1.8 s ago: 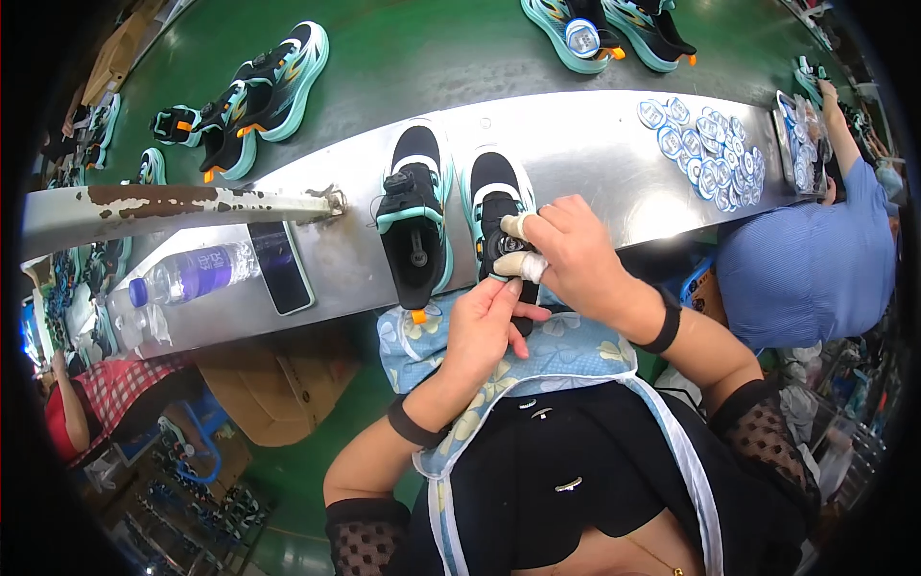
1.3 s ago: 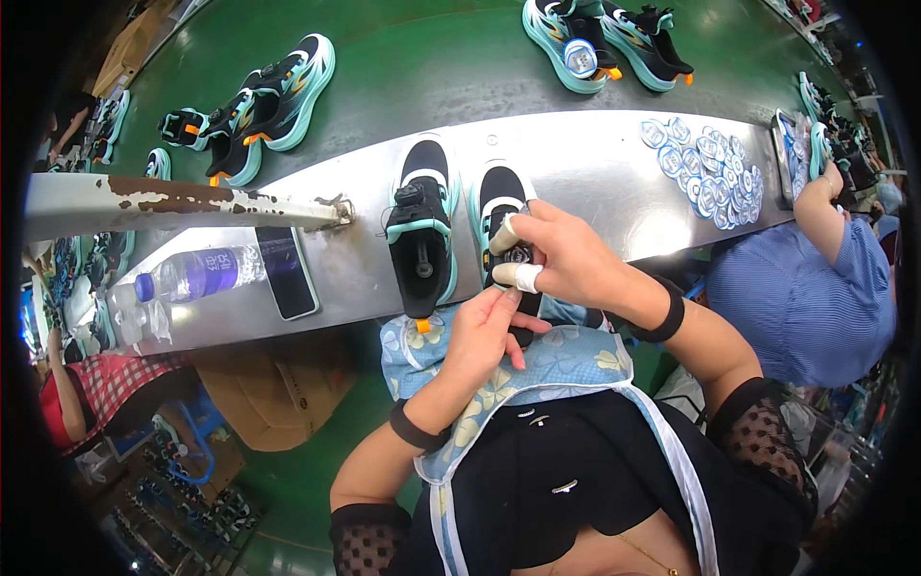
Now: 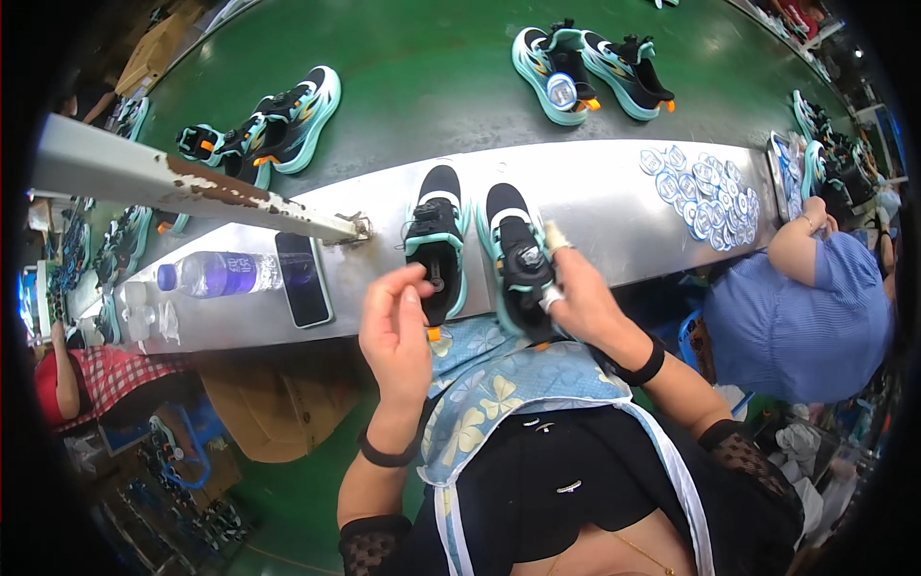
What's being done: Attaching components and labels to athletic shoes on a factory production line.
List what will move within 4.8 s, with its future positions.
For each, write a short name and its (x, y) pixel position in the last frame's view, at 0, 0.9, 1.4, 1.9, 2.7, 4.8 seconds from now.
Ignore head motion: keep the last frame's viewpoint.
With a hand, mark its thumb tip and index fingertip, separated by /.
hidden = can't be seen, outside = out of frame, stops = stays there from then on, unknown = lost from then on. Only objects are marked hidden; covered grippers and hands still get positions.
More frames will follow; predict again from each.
black and mint sneaker with dial: (518, 259) (572, 225) stops
black and mint sneaker with dial and tag: (436, 242) (450, 275) (430, 275) (428, 273) stops
left hand: (411, 292)/(417, 270) (423, 285)/(427, 271) (447, 322)/(461, 328) (450, 323)/(466, 333) (454, 325)/(469, 328) (448, 320)/(467, 329)
right hand: (543, 296)/(549, 237) (491, 300)/(450, 282) (461, 306)/(435, 291) (449, 297)/(445, 270) (455, 316)/(438, 284) (464, 306)/(424, 278)

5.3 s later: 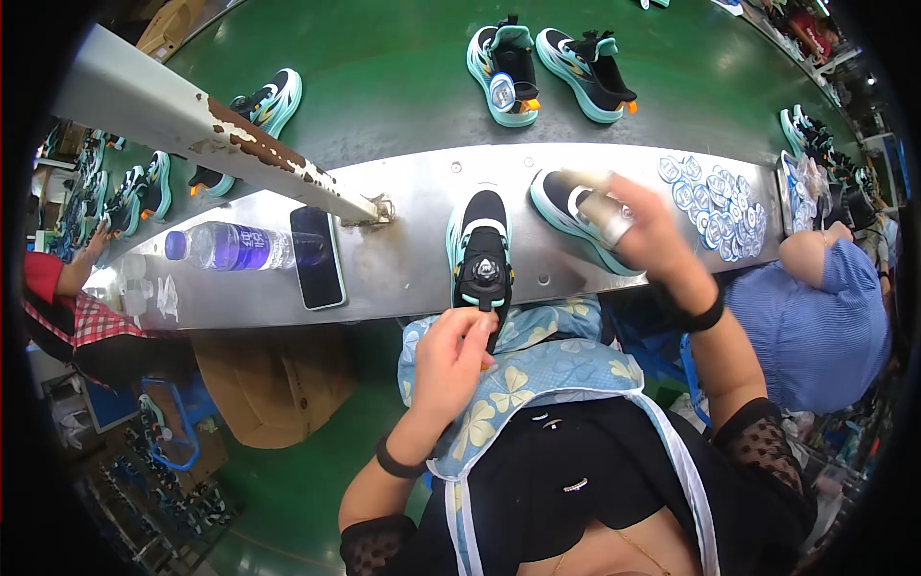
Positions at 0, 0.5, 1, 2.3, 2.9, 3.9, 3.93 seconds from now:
black and mint sneaker with dial: (583, 219) (525, 254) (401, 58) (344, 78) stops
black and mint sneaker with dial and tag: (481, 262) (474, 250) (355, 52) (329, 90) stops
black and mint sneaker with dial: (586, 75) (586, 75) (586, 75) (586, 75) (531, 238) (545, 248) (540, 246)
left hand: (486, 322)/(490, 313) (535, 344)/(526, 309) (410, 89)/(395, 76) (484, 325)/(496, 301) (537, 323)/(536, 322) (532, 286)/(540, 295) (534, 289)/(541, 297)
right hand: (589, 217)/(568, 188) (564, 267)/(556, 239) (601, 253)/(597, 234) (599, 243)/(591, 216) (569, 267)/(522, 249) (562, 269)/(532, 247) (561, 270)/(532, 247)

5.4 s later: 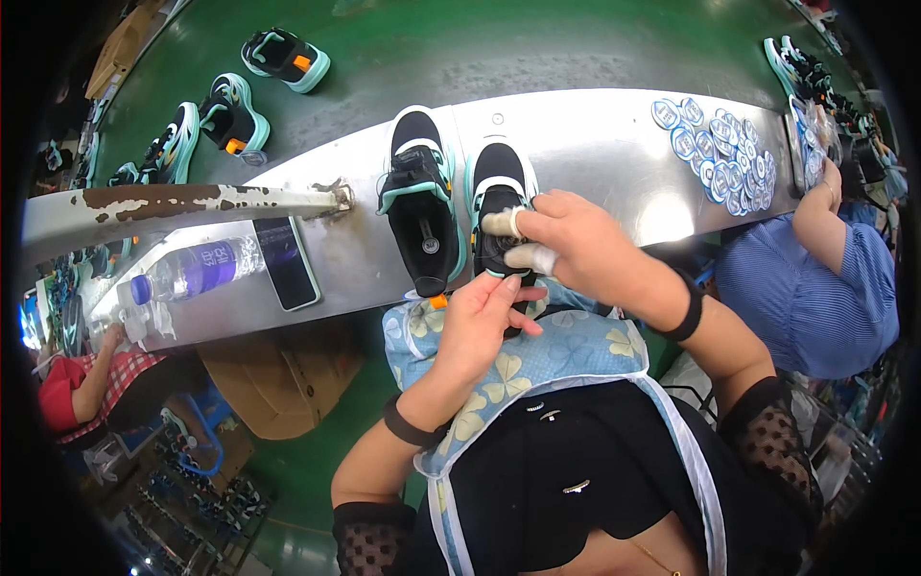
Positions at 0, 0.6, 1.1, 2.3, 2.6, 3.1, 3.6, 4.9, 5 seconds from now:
black and mint sneaker with dial: (502, 223) (507, 220) (506, 223) (581, 145) stops
black and mint sneaker with dial and tag: (423, 202) (423, 202) (423, 202) (468, 217) (460, 215) (438, 213) (432, 214) (432, 223) (428, 215)
left hand: (513, 275)/(532, 278) (515, 274)/(534, 274) (512, 295)/(533, 289) (426, 237)/(429, 229) (447, 256)/(459, 270) (440, 261)/(457, 267) (445, 266)/(458, 275) (442, 275)/(455, 283) (440, 267)/(453, 278)
right hand: (513, 268)/(513, 235) (517, 245)/(512, 215) (538, 268)/(535, 203) (499, 256)/(440, 238) (491, 258)/(431, 234) (451, 248)/(433, 216) (452, 263)/(437, 228) (448, 268)/(435, 225) (460, 270)/(420, 225)

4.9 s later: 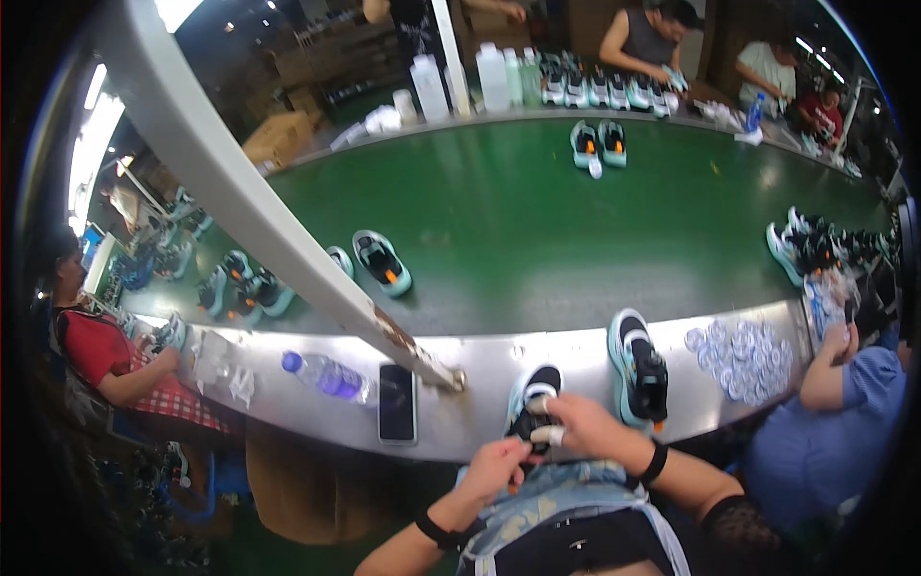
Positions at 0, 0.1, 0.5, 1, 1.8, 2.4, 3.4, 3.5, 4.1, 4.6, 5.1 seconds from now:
black and mint sneaker with dial: (638, 370) (638, 370) (638, 370) (638, 370) (638, 370) (609, 380) (500, 249) stops
black and mint sneaker with dial and tag: (534, 408) (534, 402) (537, 411) (538, 407) (545, 408) (549, 405) (461, 262) stops
left hand: (527, 447)/(535, 454) (529, 440)/(535, 450) (535, 444)/(547, 449) (534, 439)/(551, 446) (538, 438)/(557, 444) (581, 478)/(586, 437) (583, 373)/(583, 359) (604, 427)/(605, 415) (610, 451)/(598, 442) (563, 432)/(567, 399) (566, 433)/(570, 408)
right hand: (536, 440)/(533, 410) (545, 443)/(526, 408) (550, 434)/(533, 403) (546, 442)/(541, 422) (554, 432)/(553, 409) (638, 393)/(634, 371) (615, 432)/(607, 405) (609, 449)/(595, 427) (615, 471)/(593, 463) (634, 405)/(641, 380) (608, 425)/(609, 400)

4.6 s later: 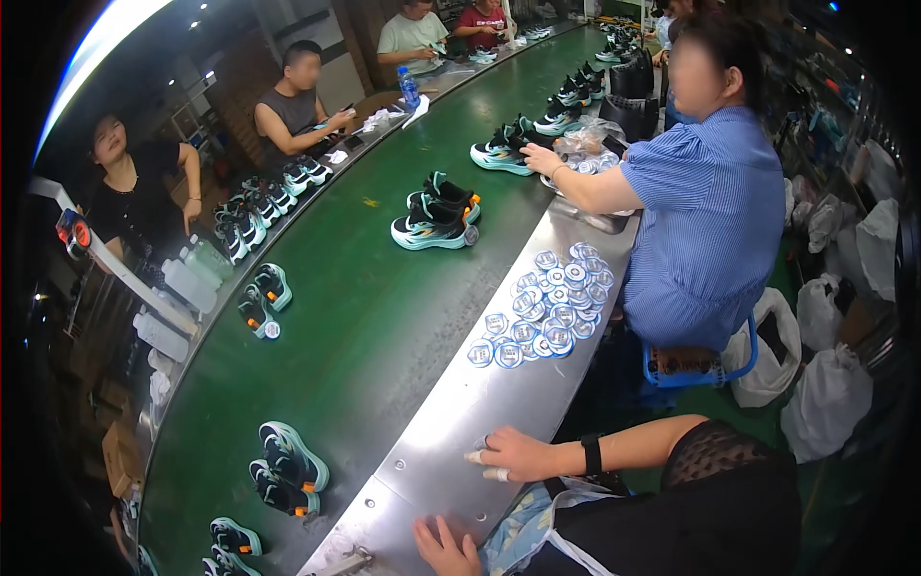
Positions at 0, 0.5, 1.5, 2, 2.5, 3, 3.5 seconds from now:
left hand: (468, 536)/(439, 519) (475, 531)/(453, 517) (479, 524)/(457, 510) stops
right hand: (488, 475)/(469, 456) (490, 501)/(468, 488) (509, 518)/(471, 519) (508, 515)/(474, 514) (506, 513)/(476, 513) stops

